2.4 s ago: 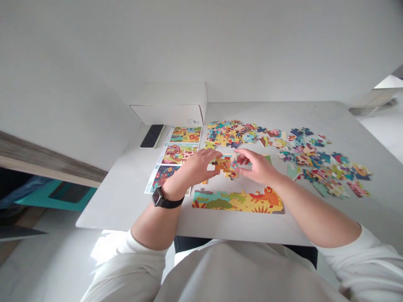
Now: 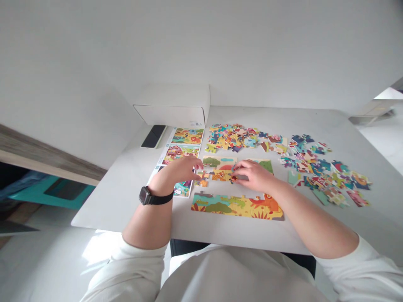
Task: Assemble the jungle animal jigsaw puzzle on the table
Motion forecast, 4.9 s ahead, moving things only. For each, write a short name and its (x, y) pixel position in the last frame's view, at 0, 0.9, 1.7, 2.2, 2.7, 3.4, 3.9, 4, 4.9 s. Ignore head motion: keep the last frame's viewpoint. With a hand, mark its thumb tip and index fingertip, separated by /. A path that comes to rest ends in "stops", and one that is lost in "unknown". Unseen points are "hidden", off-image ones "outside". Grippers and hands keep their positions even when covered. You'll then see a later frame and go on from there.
yellow and orange puzzle piece: (203, 179) (203, 170) (204, 170) (205, 175) (205, 174) hidden hidden hidden hidden
left hand: (199, 177)/(201, 170) (204, 175)/(206, 167) (206, 176)/(210, 167) (205, 170)/(210, 161) (204, 163)/(207, 161) (220, 179)/(226, 167) (223, 175)/(227, 165) (224, 176)/(227, 165) (215, 163)/(216, 161)
right hand: (235, 180)/(231, 177) (236, 180)/(231, 177) (236, 180)/(232, 178) (236, 180)/(232, 178) (236, 180)/(232, 178) (254, 156)/(250, 153) (252, 162)/(249, 158) (252, 163)/(248, 159) (259, 157)/(257, 155)

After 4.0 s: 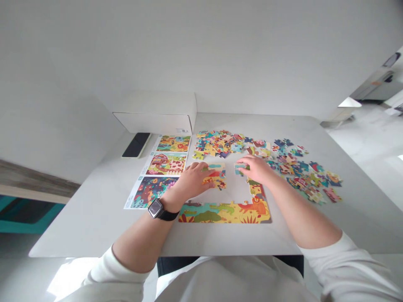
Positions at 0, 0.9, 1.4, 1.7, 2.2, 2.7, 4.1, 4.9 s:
light blue and yellow puzzle piece: (237, 147) (237, 147) (237, 147) (237, 148) (237, 149) (222, 171) stops
left hand: (213, 183)/(216, 172) (203, 171)/(205, 168) (206, 173)/(207, 171) (206, 173)/(208, 171) (206, 171)/(208, 168) (217, 172)/(214, 174) (220, 173)/(216, 173) (224, 177)/(215, 175)
right hand: (240, 168)/(236, 164) (246, 162)/(244, 160) (244, 154)/(242, 147) (239, 154)/(237, 144) (240, 155)/(238, 142) (229, 177)/(223, 161) (229, 170)/(228, 167) (231, 175)/(231, 172)

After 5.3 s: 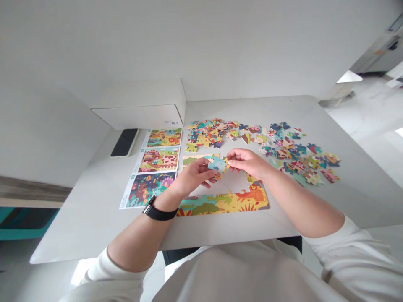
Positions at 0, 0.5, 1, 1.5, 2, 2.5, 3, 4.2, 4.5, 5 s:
light blue and yellow puzzle piece: (218, 163) (220, 172) (221, 179) (234, 160) (237, 166) (239, 168) (239, 169) (238, 171) (239, 171) (240, 167)
left hand: (221, 172)/(213, 170) (217, 169)/(215, 169) (220, 169)/(220, 166) (227, 168)/(230, 159) (231, 174)/(233, 168) (233, 175)/(234, 170) (233, 175)/(235, 172) (231, 179)/(233, 173) (230, 178)/(234, 169) (227, 169)/(233, 155)
right hand: (225, 164)/(226, 161) (237, 148)/(231, 151) (223, 174)/(223, 169) (236, 159)/(240, 156) (249, 153)/(248, 154) (253, 169)/(248, 167) (251, 169)/(248, 167) (249, 169)/(245, 169) (246, 168)/(239, 164) (242, 163)/(239, 161)

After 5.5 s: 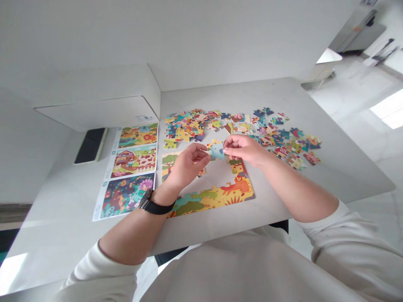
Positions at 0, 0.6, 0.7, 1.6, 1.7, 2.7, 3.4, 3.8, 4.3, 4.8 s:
light blue and yellow puzzle piece: (216, 151) (218, 161) (218, 162) (191, 171) (188, 177) (192, 193) stops
left hand: (212, 158)/(207, 151) (212, 160)/(212, 157) (211, 160)/(212, 157) (184, 165)/(193, 164) (181, 169)/(191, 170) (187, 168)/(189, 173) (189, 169)/(189, 174) (190, 169)/(189, 175) (190, 170)/(191, 175) (190, 170)/(193, 173)
right hand: (221, 152)/(224, 149) (221, 155)/(220, 152) (221, 155)/(220, 153) (223, 150)/(222, 152) (224, 150)/(222, 152) (223, 153)/(221, 155) (205, 129)/(201, 124) (201, 134)/(196, 126) (204, 132)/(197, 128) (201, 130)/(195, 126)

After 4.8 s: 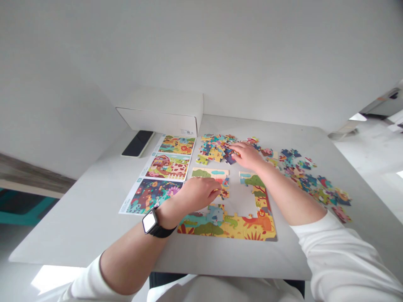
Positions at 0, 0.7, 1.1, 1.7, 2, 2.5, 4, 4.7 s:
light blue puzzle piece with yellow edge: hidden (225, 153) (228, 149) (240, 150) (245, 150) (245, 175) (233, 185) (233, 188)
dark blue and purple puzzle piece: (230, 159) (235, 164) stops
left hand: (219, 190)/(219, 193) (219, 191)/(221, 193) (219, 191)/(220, 193) (219, 192)/(220, 193) (218, 190)/(219, 193) (223, 185)/(223, 184) (228, 184)/(225, 180) (229, 186)/(226, 182)
right hand: (232, 154)/(227, 149) (226, 160)/(225, 149) (228, 151)/(233, 148) (238, 145)/(240, 144) (246, 147)/(249, 145) (250, 178)/(252, 173) (240, 190)/(239, 182) (239, 192)/(237, 184)

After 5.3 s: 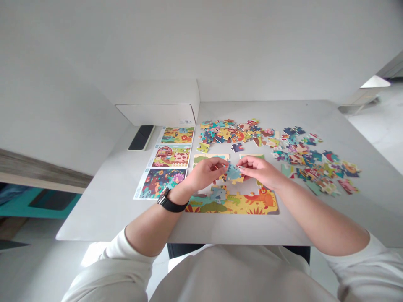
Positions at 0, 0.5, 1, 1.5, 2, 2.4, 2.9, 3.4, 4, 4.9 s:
light blue puzzle piece with yellow edge: (234, 173) (229, 174) (233, 164) (233, 163) (233, 170) (242, 170) (247, 167) (248, 168) (248, 170) (241, 172)
left hand: (229, 170)/(229, 167) (228, 165)/(226, 165) (224, 161)/(223, 158) (227, 166)/(224, 160) (230, 169)/(227, 164) (239, 169)/(235, 163) (241, 167)/(240, 164) (241, 168)/(242, 165) (242, 178)/(247, 164) (238, 177)/(241, 168)
right hand: (237, 171)/(237, 168) (237, 179)/(237, 173) (240, 175)/(240, 165) (249, 161)/(251, 155) (256, 157)/(254, 155) (247, 165)/(245, 165) (255, 163)/(252, 163) (257, 165)/(253, 165) (257, 166)/(253, 165) (250, 171)/(248, 170)

